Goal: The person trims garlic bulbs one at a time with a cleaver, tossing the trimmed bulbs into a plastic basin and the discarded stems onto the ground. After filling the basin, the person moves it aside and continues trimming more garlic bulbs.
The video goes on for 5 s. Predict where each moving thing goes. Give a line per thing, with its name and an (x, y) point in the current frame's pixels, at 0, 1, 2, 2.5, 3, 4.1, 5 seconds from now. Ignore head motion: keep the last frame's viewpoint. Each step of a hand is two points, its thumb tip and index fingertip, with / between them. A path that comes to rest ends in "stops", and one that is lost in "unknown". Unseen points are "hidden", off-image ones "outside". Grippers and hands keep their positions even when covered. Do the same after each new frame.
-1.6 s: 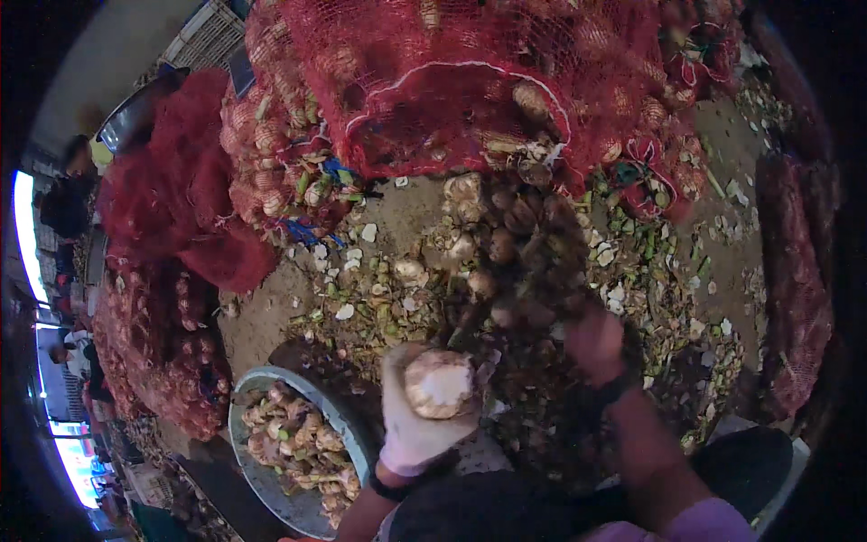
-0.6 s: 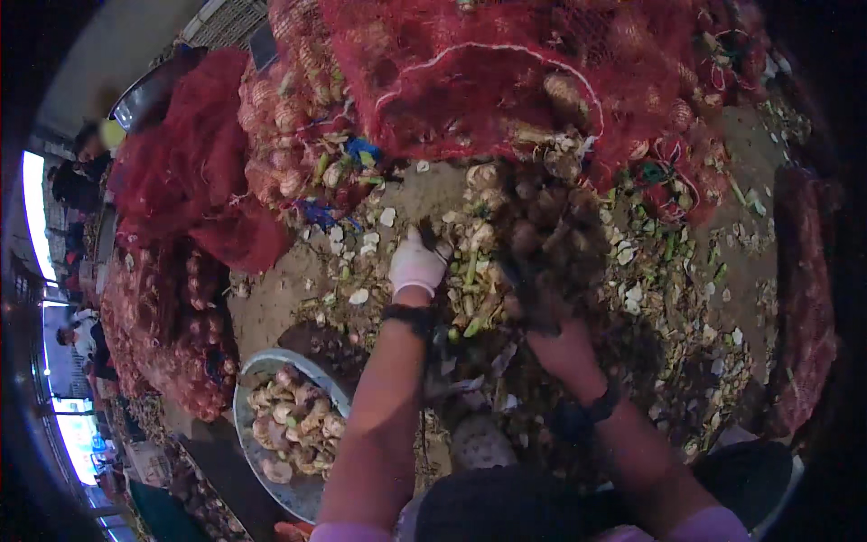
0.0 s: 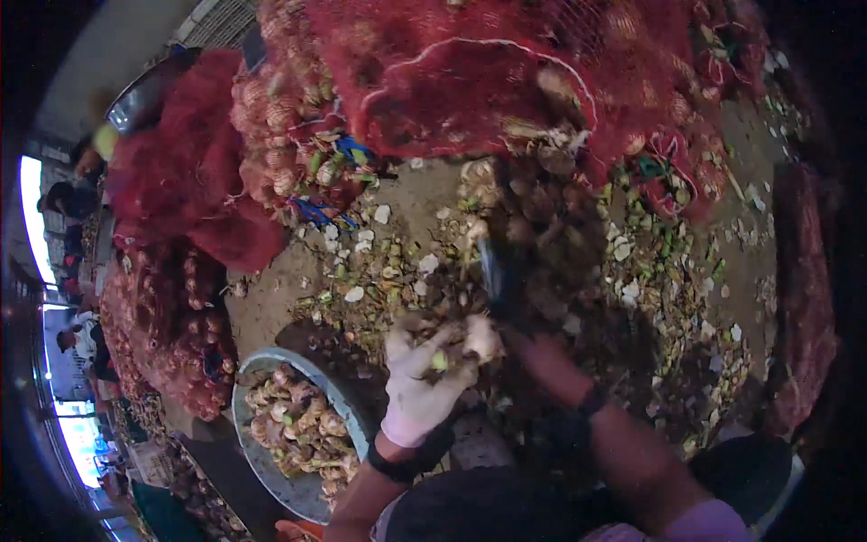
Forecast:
steel cleaver: (496, 278) (533, 319) (438, 381) (474, 270) (546, 251) (438, 377) (546, 283)
garlic bulb: (477, 339) (276, 443) hidden hidden hidden hidden hidden
garlic bulb: (489, 273) (489, 273) (434, 349) (456, 384) hidden hidden hidden
garlic bulb: hidden hidden hidden hidden (496, 295) (437, 340) hidden
left hand: (459, 359)/(452, 328) (307, 422)/(268, 414) (466, 368)/(418, 334) (463, 389)/(440, 335) (495, 302)/(482, 267) (468, 356)/(435, 322) (475, 241)/(456, 209)
right hand: (500, 345)/(502, 339) (538, 342)/(543, 330) (497, 372)/(500, 362) (454, 349)/(454, 347) (535, 296)/(539, 281) (504, 369)/(510, 363) (546, 311)/(553, 295)

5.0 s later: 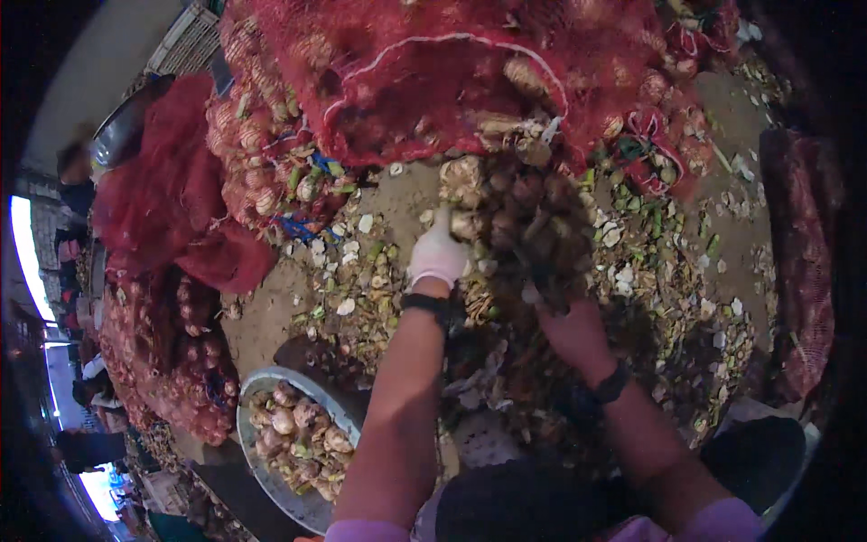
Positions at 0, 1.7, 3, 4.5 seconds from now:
steel cleaver: (539, 278) (502, 248) (514, 323) (571, 250)
garlic bulb: (462, 225) (478, 367) hidden hidden
left hand: (466, 242)/(444, 213) (476, 364)/(439, 324) (481, 344)/(466, 326) (464, 317)/(441, 276)
right hand: (542, 306)/(548, 289) (469, 346)/(463, 326) (528, 342)/(534, 327) (556, 295)/(569, 279)

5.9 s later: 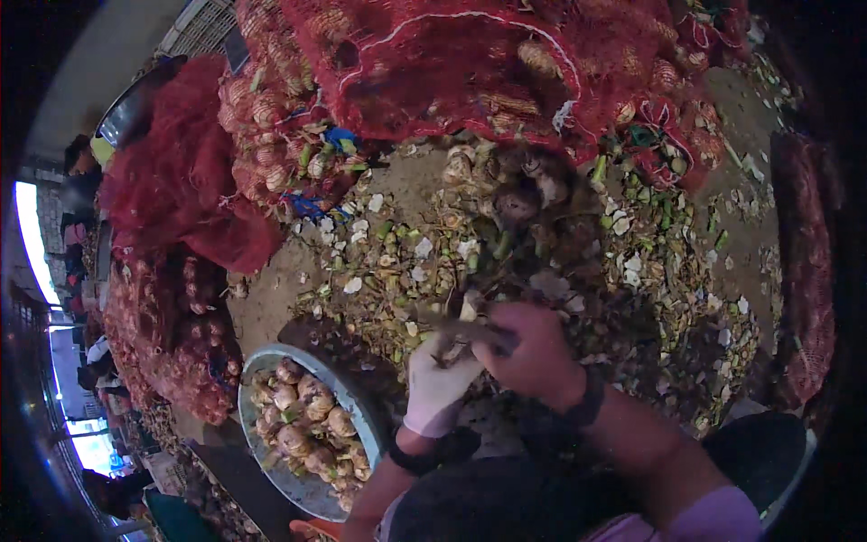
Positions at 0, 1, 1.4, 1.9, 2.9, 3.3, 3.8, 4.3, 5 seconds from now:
steel cleaver: (463, 329) (444, 353) (446, 362) (570, 306) (435, 382) (473, 216) (568, 238) (448, 349) (489, 305)
large garlic bulb: (516, 203) (454, 309) (454, 318) (426, 380) (429, 355) hidden hidden hidden hidden
garlic bulb: hidden hidden hidden hidden hidden hidden (505, 234) (444, 319) (468, 349)
left hand: (478, 355)/(464, 326) (485, 351)/(456, 304) (494, 348)/(440, 291) (468, 372)/(448, 323) (452, 352)/(463, 341) (305, 391)/(264, 366) (510, 251)/(496, 212) (472, 337)/(430, 301) (460, 343)/(460, 311)
right hand: (475, 327)/(482, 315) (516, 341)/(520, 333) (518, 339)/(519, 333) (559, 313)/(560, 306) (499, 345)/(495, 326) (511, 251)/(521, 235) (569, 283)/(572, 271) (517, 333)/(515, 329) (488, 314)/(500, 304)

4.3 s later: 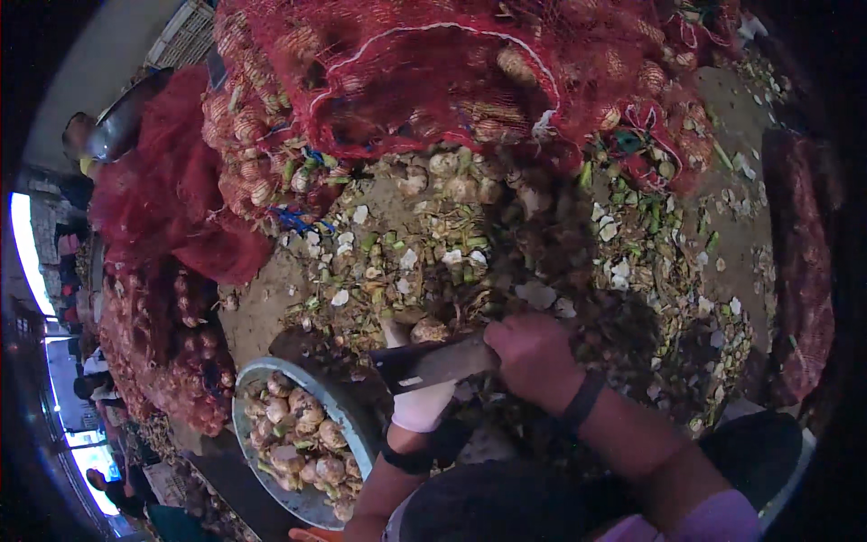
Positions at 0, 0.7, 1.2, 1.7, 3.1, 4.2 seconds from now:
steel cleaver: (433, 363) (472, 320) (525, 219) (452, 351) (455, 233) (427, 361)
garlic bulb: (429, 333) (454, 362) (278, 410) hidden hidden hidden
garlic bulb: hidden hidden hidden (418, 334) (294, 411) hidden
left hand: (457, 351)/(414, 316) (446, 357)/(446, 324) (304, 410)/(266, 381) (450, 348)/(417, 311) (317, 393)/(271, 374) (447, 360)/(417, 323)
right hand: (503, 346)/(500, 342) (472, 328)/(484, 318) (531, 235)/(542, 218) (492, 355)/(497, 340) (490, 258)/(504, 237) (471, 366)/(479, 354)

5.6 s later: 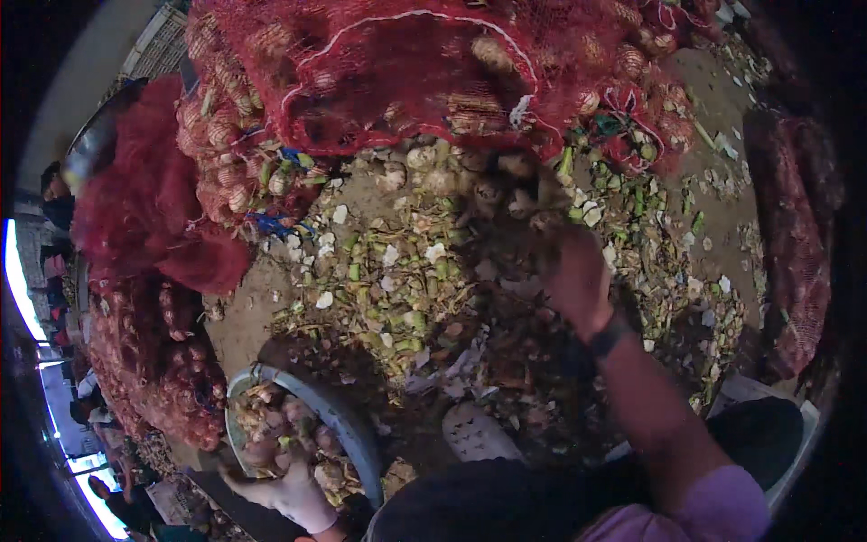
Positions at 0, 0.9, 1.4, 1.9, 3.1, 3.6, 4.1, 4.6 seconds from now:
steel cleaver: (531, 247) (480, 297) (422, 375) (531, 279) (420, 286) (426, 375) (551, 200) (515, 259)
garlic bulb: hidden (388, 347) (410, 344) (286, 416) hidden hidden hidden hidden
garlic bulb: hidden hidden hidden hidden (419, 344) (405, 351) (270, 422) hidden
garlic bulb: hidden (558, 197) (558, 197) (558, 197) (558, 197) (558, 197) (568, 176) (469, 242)
left hand: (283, 438)/(231, 444) (431, 354)/(425, 326) (448, 352)/(395, 322) (304, 409)/(258, 402) (445, 363)/(402, 320) (448, 361)/(395, 338) (271, 434)/(211, 436) (477, 271)/(445, 246)
right hand: (547, 253)/(555, 231) (489, 326)/(494, 322) (480, 359)/(483, 350) (537, 284)/(544, 266) (431, 350)/(440, 337) (488, 352)/(486, 347) (559, 206)/(569, 187) (519, 293)/(521, 276)

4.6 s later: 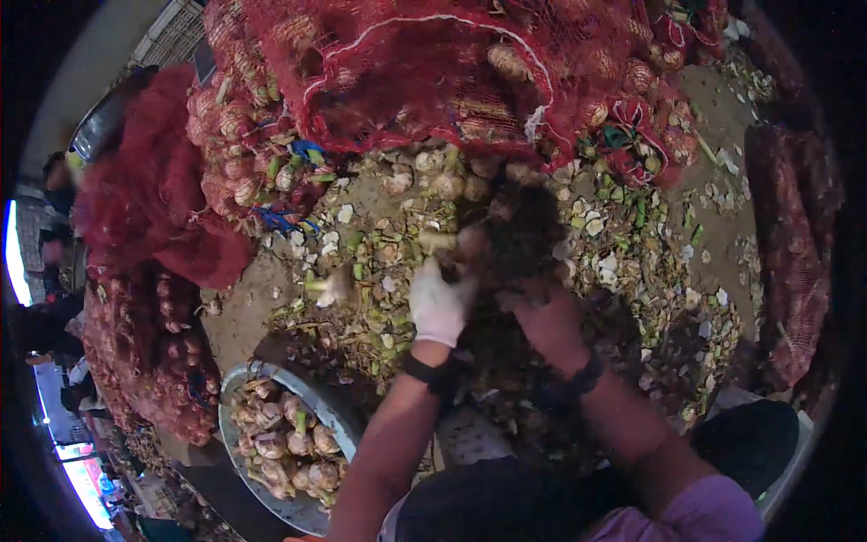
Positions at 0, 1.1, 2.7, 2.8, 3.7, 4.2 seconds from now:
steel cleaver: (512, 264) (525, 273) (440, 309) (451, 333) (434, 343) (418, 384)
left hand: (474, 276)/(444, 250) (473, 312)/(445, 268) (447, 369)/(446, 329) (451, 368)/(451, 332) (435, 350)/(391, 315) (433, 364)/(390, 339)
right hand: (516, 298)/(518, 281) (512, 302)/(521, 298) (460, 342)/(459, 328) (465, 344)/(462, 329) (443, 360)/(450, 336) (481, 360)/(483, 354)

